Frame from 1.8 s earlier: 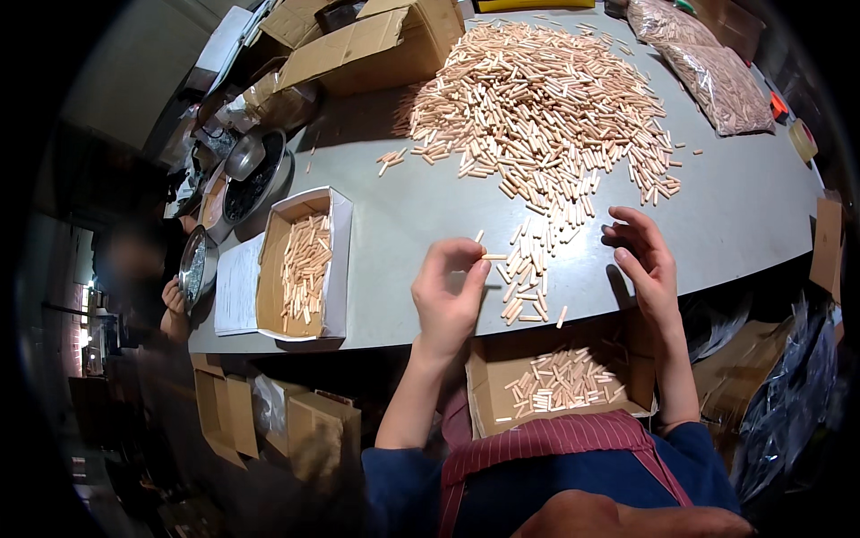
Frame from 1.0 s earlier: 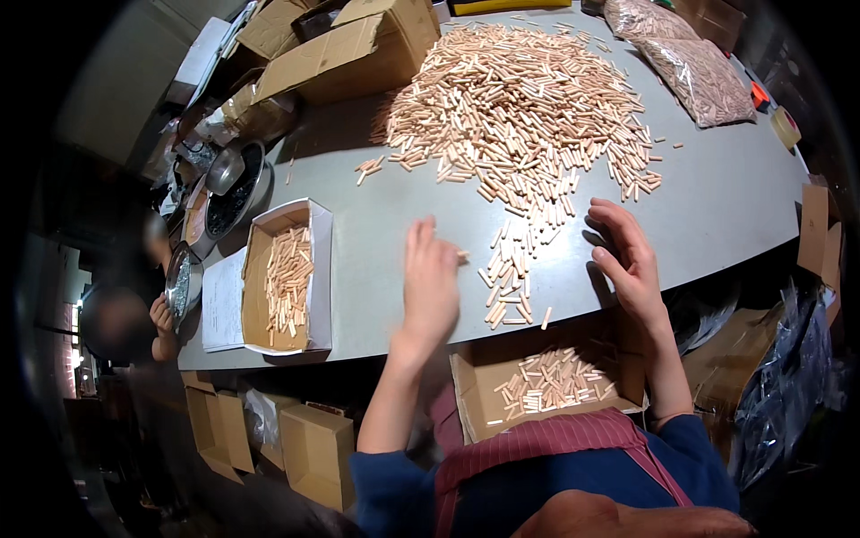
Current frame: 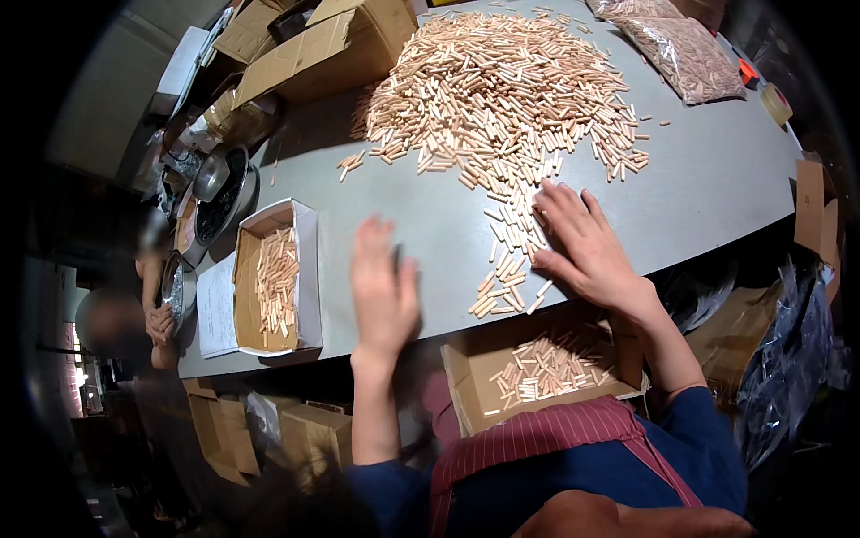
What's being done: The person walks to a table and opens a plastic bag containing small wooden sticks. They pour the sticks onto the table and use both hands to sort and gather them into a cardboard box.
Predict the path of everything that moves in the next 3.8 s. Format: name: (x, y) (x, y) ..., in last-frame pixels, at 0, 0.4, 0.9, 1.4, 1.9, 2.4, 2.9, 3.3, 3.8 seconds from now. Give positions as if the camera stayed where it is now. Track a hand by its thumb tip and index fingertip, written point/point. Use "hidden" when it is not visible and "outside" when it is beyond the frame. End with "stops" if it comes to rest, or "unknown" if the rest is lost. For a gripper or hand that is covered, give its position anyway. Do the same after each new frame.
bunch of small wooden sticks: (512, 264) (514, 248) (515, 245) (511, 251) (513, 258) (511, 260) (510, 261) (514, 260) (501, 272)
small wooden stick: hidden hidden hidden hidden (455, 227) (434, 256) (439, 264) hidden hidden
left hand: (399, 262)/(386, 226) (464, 213)/(492, 177) (472, 214)/(479, 195) (480, 211)/(479, 209) (445, 238)/(438, 238) (420, 260)/(415, 265) (411, 262)/(406, 270) (395, 259)/(390, 261) (432, 308)/(395, 251)
right hand: (541, 255)/(543, 198) (548, 256)/(546, 219) (565, 246)/(557, 214) (552, 262)/(541, 234) (568, 249)/(558, 244) (570, 246)/(560, 243) (573, 243)/(561, 242) (576, 239)/(563, 228) (535, 301)/(519, 232)

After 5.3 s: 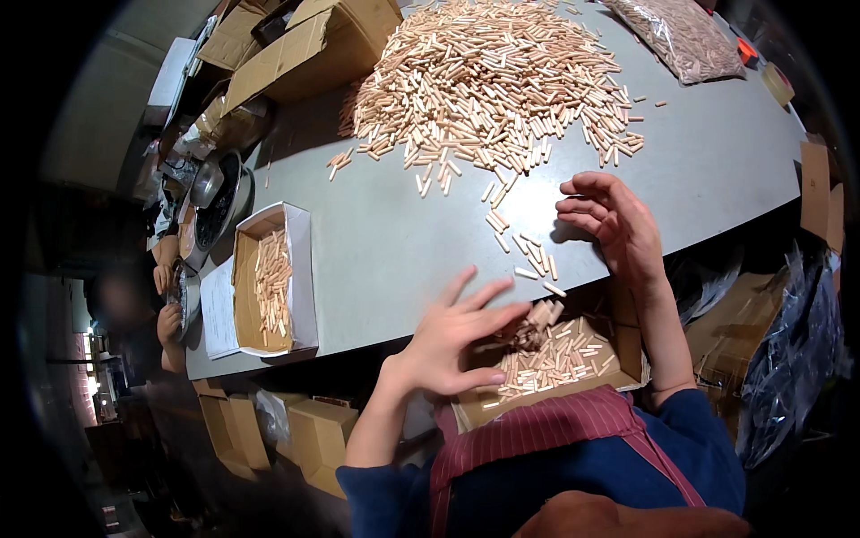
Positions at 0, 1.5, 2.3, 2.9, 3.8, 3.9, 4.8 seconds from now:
left hand: (499, 372)/(520, 300) (451, 240)/(449, 201) (482, 231)/(483, 185) (473, 286)/(495, 256) (491, 196)/(490, 189) (420, 194)/(418, 188) (567, 283)/(564, 253)
right hand: (615, 183)/(575, 177) (553, 239)/(542, 193) (626, 177)/(585, 172) (611, 185)/(578, 173) (589, 207)/(575, 172) (595, 207)/(582, 170) (581, 223)/(569, 193)

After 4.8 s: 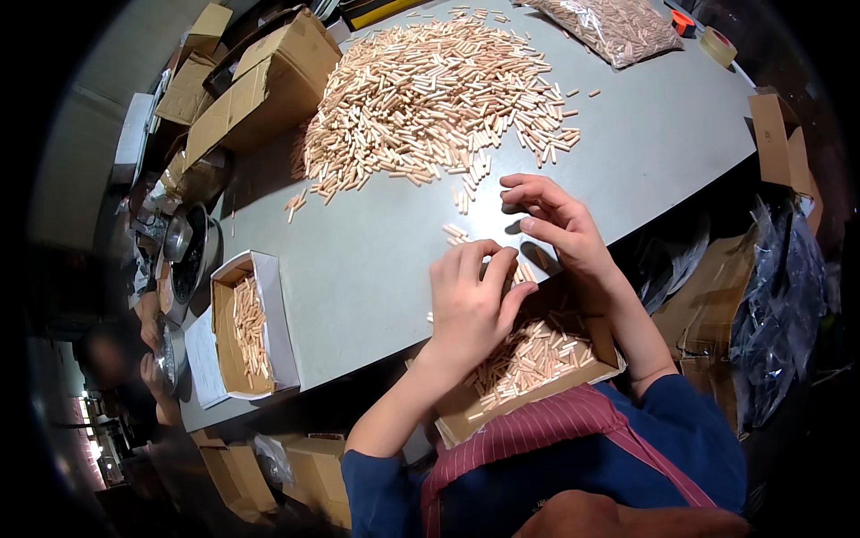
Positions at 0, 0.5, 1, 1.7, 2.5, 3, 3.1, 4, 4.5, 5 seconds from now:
left hand: (523, 286)/(514, 257) (485, 274)/(478, 266) (225, 365)/(218, 357) (479, 296)/(412, 215) (462, 287)/(459, 238) (434, 219)/(433, 179) (443, 215)/(444, 176) (430, 228)/(443, 207) (346, 221)/(342, 206) (371, 157)/(336, 147)
right hand: (526, 226)/(510, 199) (527, 228)/(509, 198) (532, 247)/(496, 243) (498, 209)/(487, 161) (514, 193)/(500, 172) (500, 205)/(491, 152) (497, 208)/(485, 158) (512, 224)/(485, 190) (549, 261)/(524, 242) (525, 223)/(515, 179)

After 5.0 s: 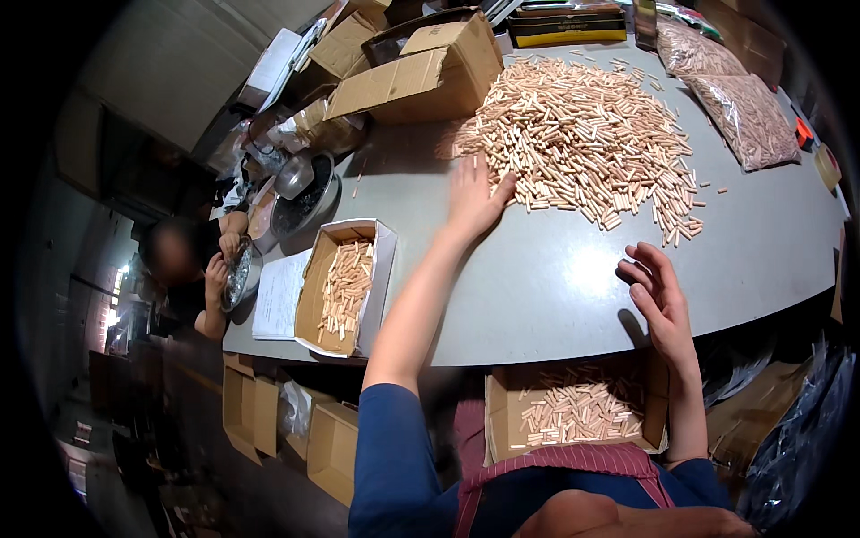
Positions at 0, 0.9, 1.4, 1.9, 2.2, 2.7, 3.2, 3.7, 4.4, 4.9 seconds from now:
bunch of small wooden sticks: hidden (585, 250) (586, 250) (600, 264) (602, 269) (559, 284) (559, 284) (559, 284) (578, 286) (597, 290)
left hand: (514, 178)/(481, 155) (582, 324)/(576, 264) (584, 310)/(580, 250) (579, 300)/(575, 249) (571, 288)/(574, 252) (583, 361)/(576, 353) (362, 276)/(351, 265) (524, 302)/(523, 284) (385, 290)/(371, 268) (578, 336)/(575, 274)
right hand: (635, 290)/(639, 247) (587, 334)/(590, 276) (579, 333)/(593, 267) (617, 290)/(622, 245) (667, 245)/(661, 235) (604, 369)/(586, 350) (588, 284)/(590, 276) (575, 287)/(578, 276) (634, 304)/(617, 274) (679, 289)/(674, 259)

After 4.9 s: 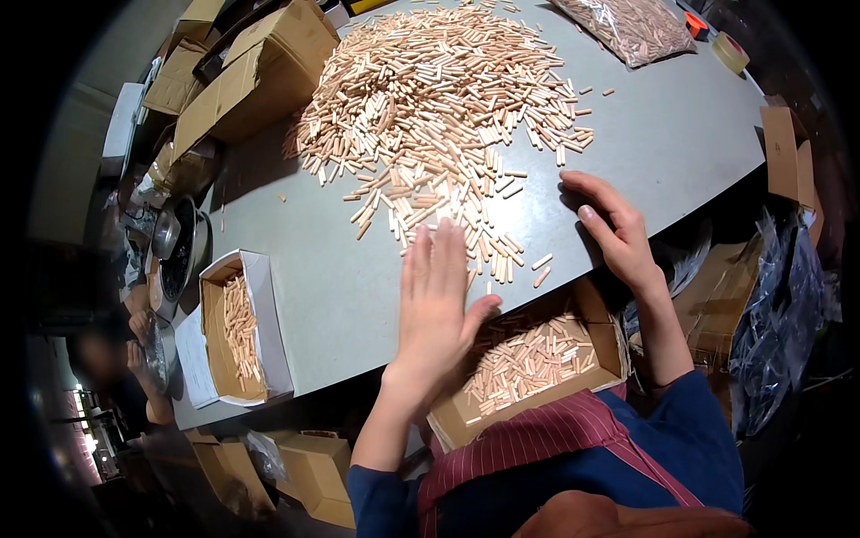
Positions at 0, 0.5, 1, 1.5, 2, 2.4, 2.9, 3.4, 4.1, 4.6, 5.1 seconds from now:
bunch of small wooden sticks: (484, 245) (469, 278) (469, 278) (469, 278) (469, 278) (469, 278) (469, 278) (473, 280) (479, 274) (495, 255) (489, 263)
left hand: (485, 296)/(456, 232) (407, 295)/(388, 247) (383, 285)/(378, 259) (447, 316)/(445, 297) (255, 324)/(229, 310) (395, 217)/(388, 205) (367, 214)/(360, 213) (301, 298)/(272, 273) (418, 260)/(412, 230) (420, 249)/(425, 240) (206, 334)/(193, 324)
right hand: (585, 211)/(569, 180) (557, 216)/(539, 185) (500, 230)/(505, 224) (474, 310)/(472, 297) (515, 191)/(504, 166) (521, 214)/(508, 203) (525, 214)/(510, 195) (487, 238)/(475, 176) (517, 276)/(500, 209) (592, 180)/(547, 164) (537, 215)/(518, 176)

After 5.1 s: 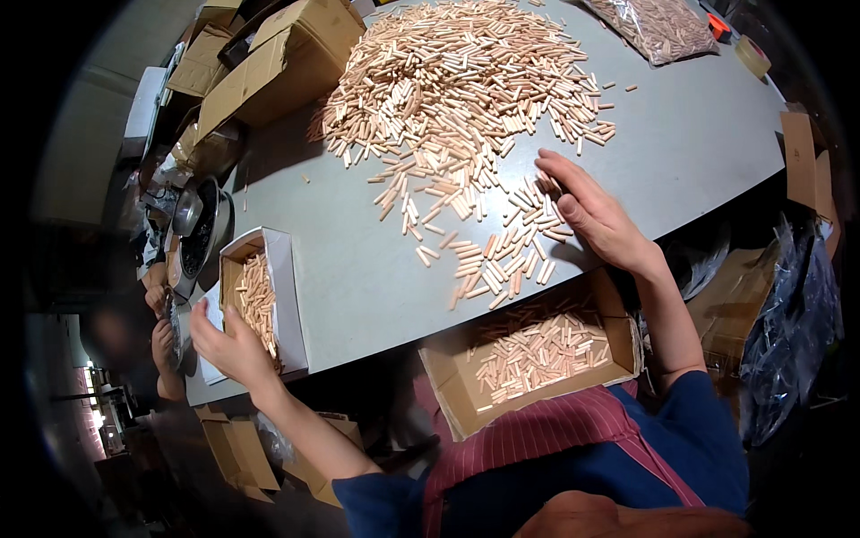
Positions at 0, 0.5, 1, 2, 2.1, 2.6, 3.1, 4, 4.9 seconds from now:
bunch of small wooden sticks: (511, 249) (512, 268) (503, 266) (500, 321) hidden hidden hidden hidden hidden
left hand: (224, 306)/(212, 295) (393, 277)/(390, 250) (456, 301)/(431, 247) (462, 338)/(471, 276) (439, 303)/(427, 247) (505, 290)/(482, 220) (435, 275)/(431, 239) (387, 201)/(388, 196) (472, 287)/(467, 275)
right hand: (560, 202)/(542, 164) (620, 157)/(569, 162) (604, 169)/(565, 172) (575, 194)/(547, 188) (571, 194)/(544, 176) (514, 249)/(498, 207) (576, 183)/(544, 189) (551, 231)/(521, 207) (538, 239)/(516, 218)

